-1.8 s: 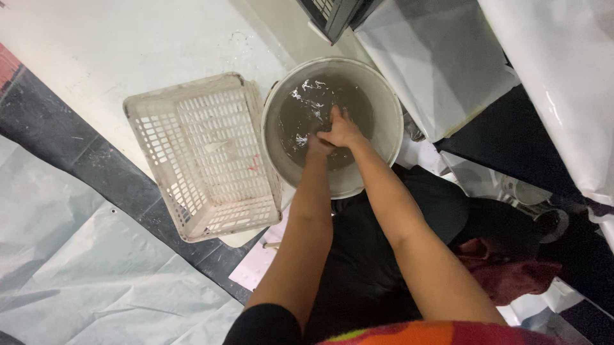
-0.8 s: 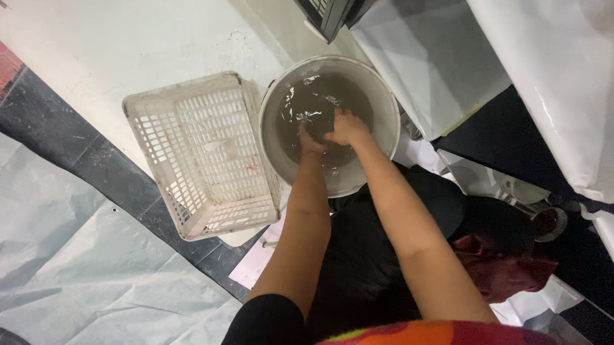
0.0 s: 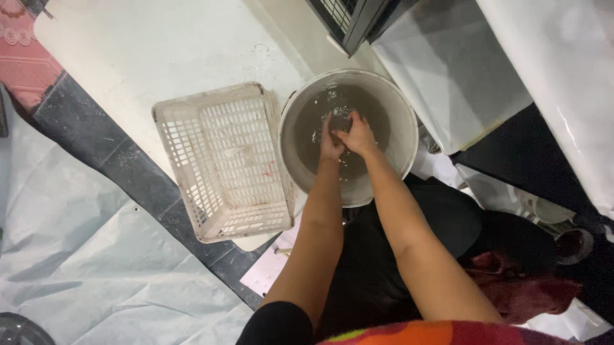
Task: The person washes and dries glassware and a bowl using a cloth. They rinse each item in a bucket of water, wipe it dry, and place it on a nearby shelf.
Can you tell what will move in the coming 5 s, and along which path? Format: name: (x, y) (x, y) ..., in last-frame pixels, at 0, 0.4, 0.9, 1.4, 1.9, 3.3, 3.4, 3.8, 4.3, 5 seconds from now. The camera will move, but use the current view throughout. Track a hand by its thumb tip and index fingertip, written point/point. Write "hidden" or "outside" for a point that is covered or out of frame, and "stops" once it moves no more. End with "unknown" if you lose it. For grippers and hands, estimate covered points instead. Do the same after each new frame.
clear flared drinking glass: (340, 123) (332, 126) (355, 118) (354, 121) (372, 128) (393, 171) (387, 172) (347, 173) (357, 169) hidden
maroon cloth: (520, 289) (520, 289) (520, 289) (520, 289) (520, 289) (472, 297) (460, 287) (390, 206) (475, 194) (349, 172)
left hand: (326, 110)/(337, 107) (293, 124)/(302, 109) (335, 110)/(346, 107) (334, 114)/(350, 114) (334, 111)/(359, 116) (376, 171)/(400, 169) (368, 179)/(394, 173) (332, 172)/(357, 172) (346, 170)/(363, 158) (345, 177)/(358, 159)
right hand: (332, 132)/(350, 115) (345, 115)/(353, 118) (358, 122)/(374, 94) (362, 131)/(378, 101) (367, 141)/(397, 116) (540, 343)/outside (514, 325)/(542, 327) (439, 247)/(469, 236) (457, 255)/(458, 220) (388, 212)/(405, 185)

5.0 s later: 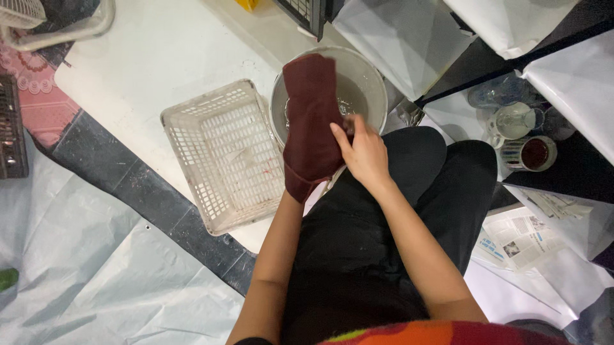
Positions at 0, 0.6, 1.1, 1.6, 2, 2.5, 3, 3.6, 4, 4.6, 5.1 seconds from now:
maroon cloth: (311, 123) (345, 101) (332, 96) (327, 100) (330, 98) (349, 87) (347, 86) (335, 79) (361, 89) (327, 114) (334, 112)
left hand: (311, 132)/(323, 121) (277, 109)/(280, 112) (316, 101)/(312, 83) (305, 101)/(313, 94) (334, 123)/(333, 106) (318, 115)/(336, 103) (305, 113)/(324, 101) (334, 117)/(310, 96) (366, 137)/(366, 118) (331, 123)/(315, 95) (321, 158)/(326, 130)
right hand: (332, 127)/(346, 111) (335, 102)/(371, 79) (326, 97)/(340, 83) (327, 96)/(333, 76) (327, 95)/(329, 80) (336, 86)/(357, 68) (337, 90)/(343, 72) (340, 90)/(333, 83) (366, 112)/(352, 98) (324, 102)/(345, 81) (356, 96)/(342, 88)

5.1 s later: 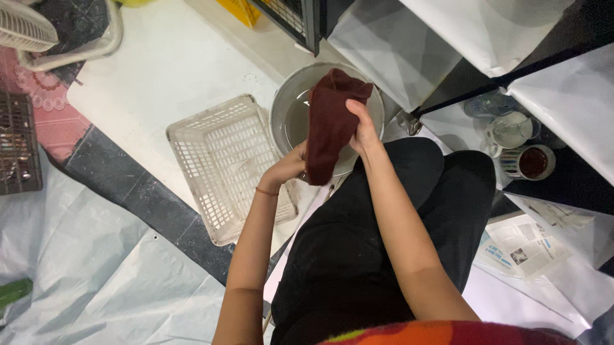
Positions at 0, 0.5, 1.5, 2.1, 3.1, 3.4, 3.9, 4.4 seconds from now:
maroon cloth: (332, 120) (328, 134) (325, 126) (331, 139) (328, 137) (309, 148) (309, 154) (315, 156)
left hand: (319, 165)/(324, 137) (320, 159)/(327, 143) (309, 154)/(302, 132) (313, 159)/(309, 134) (308, 157)/(306, 133) (313, 157)/(308, 134) stops
right hand: (352, 105)/(340, 97) (351, 105)/(339, 98) (344, 159)/(345, 150) (335, 162)/(315, 154) (348, 146)/(341, 130) (327, 153)/(308, 148) (316, 156)/(305, 158) (315, 160)/(311, 157)

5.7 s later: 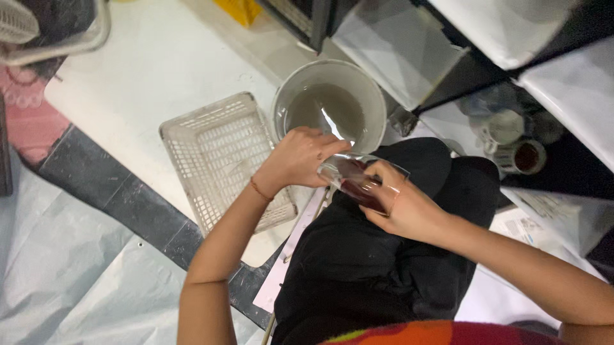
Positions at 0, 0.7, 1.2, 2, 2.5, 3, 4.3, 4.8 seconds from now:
clear flared drinking glass: (363, 180) (420, 224) (424, 233) outside (611, 274) (559, 304) (554, 170) hidden
maroon cloth: (363, 188) (462, 272) (602, 308) outside outside outside (555, 201) (586, 169)
left hand: (338, 175)/(345, 148) (375, 200)/(401, 180) (402, 229)/(426, 206) (545, 321)/(579, 241) (542, 266)/(609, 248) (504, 267)/(514, 262) (541, 181)/(532, 150) (537, 138)/(534, 147)
right hand: (367, 212)/(350, 175) (419, 280)/(417, 213) (523, 271)/(555, 279) outside (564, 302)/(605, 311) (544, 338)/(566, 326) (570, 191)/(551, 191) outside/(603, 141)

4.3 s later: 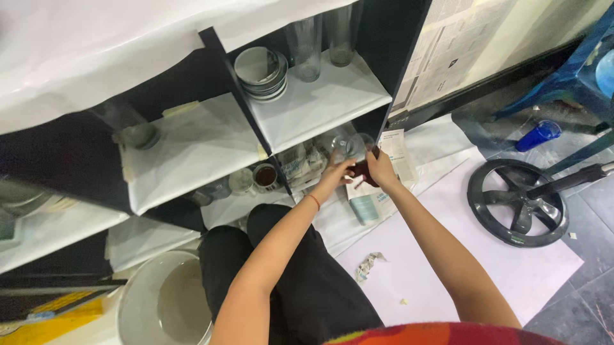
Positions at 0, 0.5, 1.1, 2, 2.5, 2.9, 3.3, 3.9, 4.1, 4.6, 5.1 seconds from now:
maroon cloth: (365, 169) (361, 128) (361, 124) (310, 186) (229, 138) (242, 141) (242, 141) (242, 141) hidden hidden hidden
tall clear drinking glass: (126, 125) (126, 125) (126, 125) (126, 125) (173, 109) (165, 106) (137, 156) outside (162, 324) (206, 287) (194, 281)
left hand: (350, 164)/(332, 150) (327, 141)/(334, 144) (333, 131)/(341, 131) (301, 181)/(301, 168) (206, 113)/(160, 105) (197, 90)/(155, 96) (225, 148)/(159, 141) (169, 324)/(180, 295) (166, 301)/(199, 286) (224, 275)/(229, 283) (239, 273)/(241, 276)
right hand: (367, 150)/(367, 156) (351, 98)/(353, 102) (347, 96)/(350, 99) (312, 205)/(301, 165) (236, 142)/(222, 124) (185, 99)/(178, 81) (199, 169)/(190, 158) (137, 303)/(144, 295) (170, 279)/(174, 268) (215, 271)/(208, 257) (198, 277)/(185, 255)

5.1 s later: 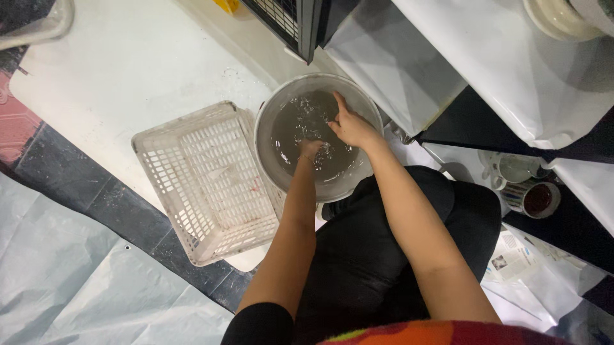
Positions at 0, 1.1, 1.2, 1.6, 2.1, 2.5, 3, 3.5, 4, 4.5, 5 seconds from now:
tall clear drinking glass: (324, 125) (321, 148) (321, 147) (323, 150) (320, 149) (319, 153) (313, 143) (313, 153) (313, 147) (312, 144) (321, 146)
left hand: (326, 139)/(320, 140) (312, 128)/(319, 131) (323, 127)/(329, 131) (314, 130)/(322, 134) (319, 135)/(324, 140) (305, 133)/(313, 132) (304, 122)/(311, 122) (289, 132)/(301, 130) (292, 128)/(302, 128) (300, 124)/(301, 128) (305, 128)/(319, 127)
right hand: (330, 125)/(339, 90) (310, 145)/(312, 152) (312, 157)/(318, 147) (310, 156)/(314, 161) (316, 163)/(324, 154) (313, 148)/(317, 162) (320, 153)/(321, 137) (315, 160)/(319, 169) (314, 160)/(325, 142) (322, 137)/(319, 123) (314, 155)/(319, 158)

